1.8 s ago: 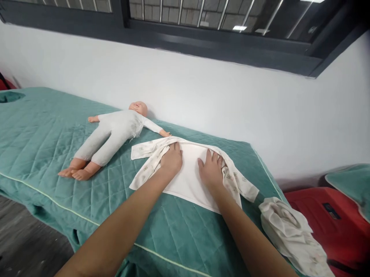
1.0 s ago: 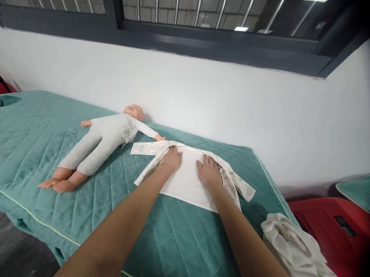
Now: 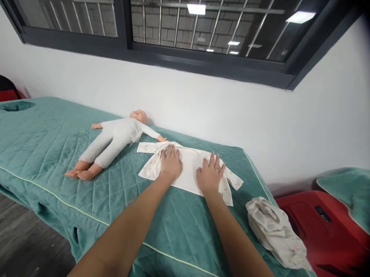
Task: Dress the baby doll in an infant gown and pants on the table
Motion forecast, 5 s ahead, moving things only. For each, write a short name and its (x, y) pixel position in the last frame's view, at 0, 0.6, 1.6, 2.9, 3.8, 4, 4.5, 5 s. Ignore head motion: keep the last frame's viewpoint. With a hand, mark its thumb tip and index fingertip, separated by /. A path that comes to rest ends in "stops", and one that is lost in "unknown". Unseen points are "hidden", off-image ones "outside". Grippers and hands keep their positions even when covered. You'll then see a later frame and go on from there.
white patterned infant gown: (190, 167) (192, 170) (194, 171) (186, 168) (184, 168) (184, 167) stops
left hand: (179, 159)/(177, 149) (183, 157)/(186, 155) (187, 156)/(189, 149) (181, 153)/(183, 147) (177, 157)/(180, 155) (168, 164)/(172, 162) (153, 163)/(155, 158) (145, 155)/(146, 153)
right hand: (202, 168)/(204, 160) (221, 160)/(217, 158) (223, 159)/(223, 156) (183, 163)/(190, 156) (190, 155)/(188, 152) (179, 161)/(178, 154) (173, 162)/(174, 155) (168, 152)/(172, 146)

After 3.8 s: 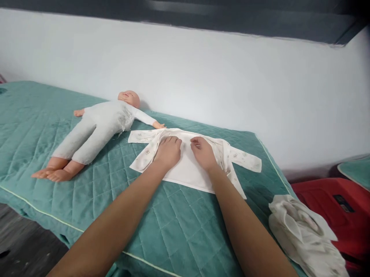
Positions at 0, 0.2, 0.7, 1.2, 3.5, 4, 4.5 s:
baby doll: (107, 121) (107, 121) (107, 121) (107, 121) (103, 115) (118, 107) (198, 151)
white patterned infant gown: (187, 160) (186, 160) (186, 159) (183, 158) (160, 150) stops
left hand: (178, 147)/(181, 144) (166, 156)/(172, 153) (149, 156)/(151, 150) (138, 147)/(139, 144) (83, 108)/(89, 113) unknown
right hand: (194, 144)/(191, 141) (180, 152)/(179, 143) (173, 154)/(174, 145) (167, 141)/(171, 134) unknown

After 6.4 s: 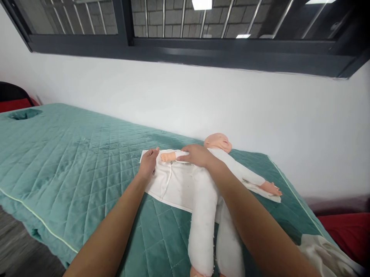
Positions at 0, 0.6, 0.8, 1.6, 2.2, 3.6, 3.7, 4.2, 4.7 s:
baby doll: (210, 181) (210, 186) (219, 188) (219, 188) (219, 188) (206, 184) (205, 182) (201, 180) (203, 184)
white patterned infant gown: (179, 183) (179, 185) (179, 184) (179, 181) (191, 165) (234, 207) (239, 208) (224, 200) (229, 200)
left hand: (160, 147)/(161, 155) (178, 157)/(179, 159) (181, 161)/(182, 161) (196, 147)/(195, 155) (211, 193)/(213, 188) (237, 161)/(234, 159) (246, 170)/(243, 169) (242, 175)/(245, 170) (241, 174)/(240, 170)
right hand: (177, 157)/(181, 155) (188, 151)/(186, 150) (237, 160)/(236, 156) (229, 168)/(229, 168) (218, 174)/(218, 166) (229, 177)/(221, 179) (243, 177)/(240, 184) (232, 182)/(237, 184) (250, 176)/(244, 173)

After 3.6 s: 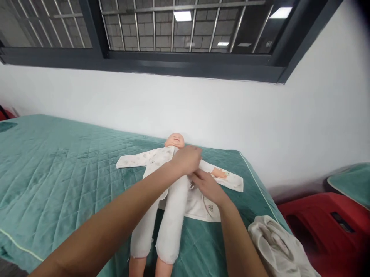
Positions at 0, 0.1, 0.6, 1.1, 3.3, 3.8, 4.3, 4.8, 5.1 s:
white patterned infant gown: (194, 196) (198, 197) (193, 193) (195, 192) (171, 178) (165, 175) (167, 170) (164, 171) (163, 170)
left hand: (201, 157)/(200, 156) (210, 164)/(209, 163) (211, 169)/(214, 164) (209, 168)/(209, 165) unknown
right hand: (193, 171)/(188, 174) (206, 170)/(204, 177) (203, 177)/(207, 177) (215, 169)/(213, 167) (178, 168)/(178, 154) (170, 171)/(167, 161) (173, 169)/(169, 166) (171, 171)/(171, 159) (177, 189)/(182, 171)

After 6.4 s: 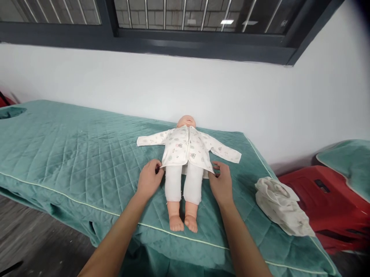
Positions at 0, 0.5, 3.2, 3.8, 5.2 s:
white patterned infant gown: (187, 148) (188, 147) (196, 144) stops
left hand: (161, 168)/(162, 168) (162, 166)/(162, 163) (151, 131)/(156, 129) (148, 130)/(150, 129) (141, 134)/(137, 132)

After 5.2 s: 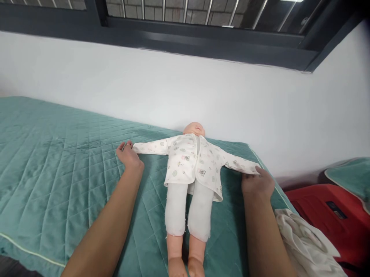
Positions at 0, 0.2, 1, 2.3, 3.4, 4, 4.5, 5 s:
left hand: (129, 144)/(124, 142) (129, 145)/(124, 141) (178, 149)/(178, 144) (173, 148)/(170, 147) (142, 178)/(141, 166) unknown

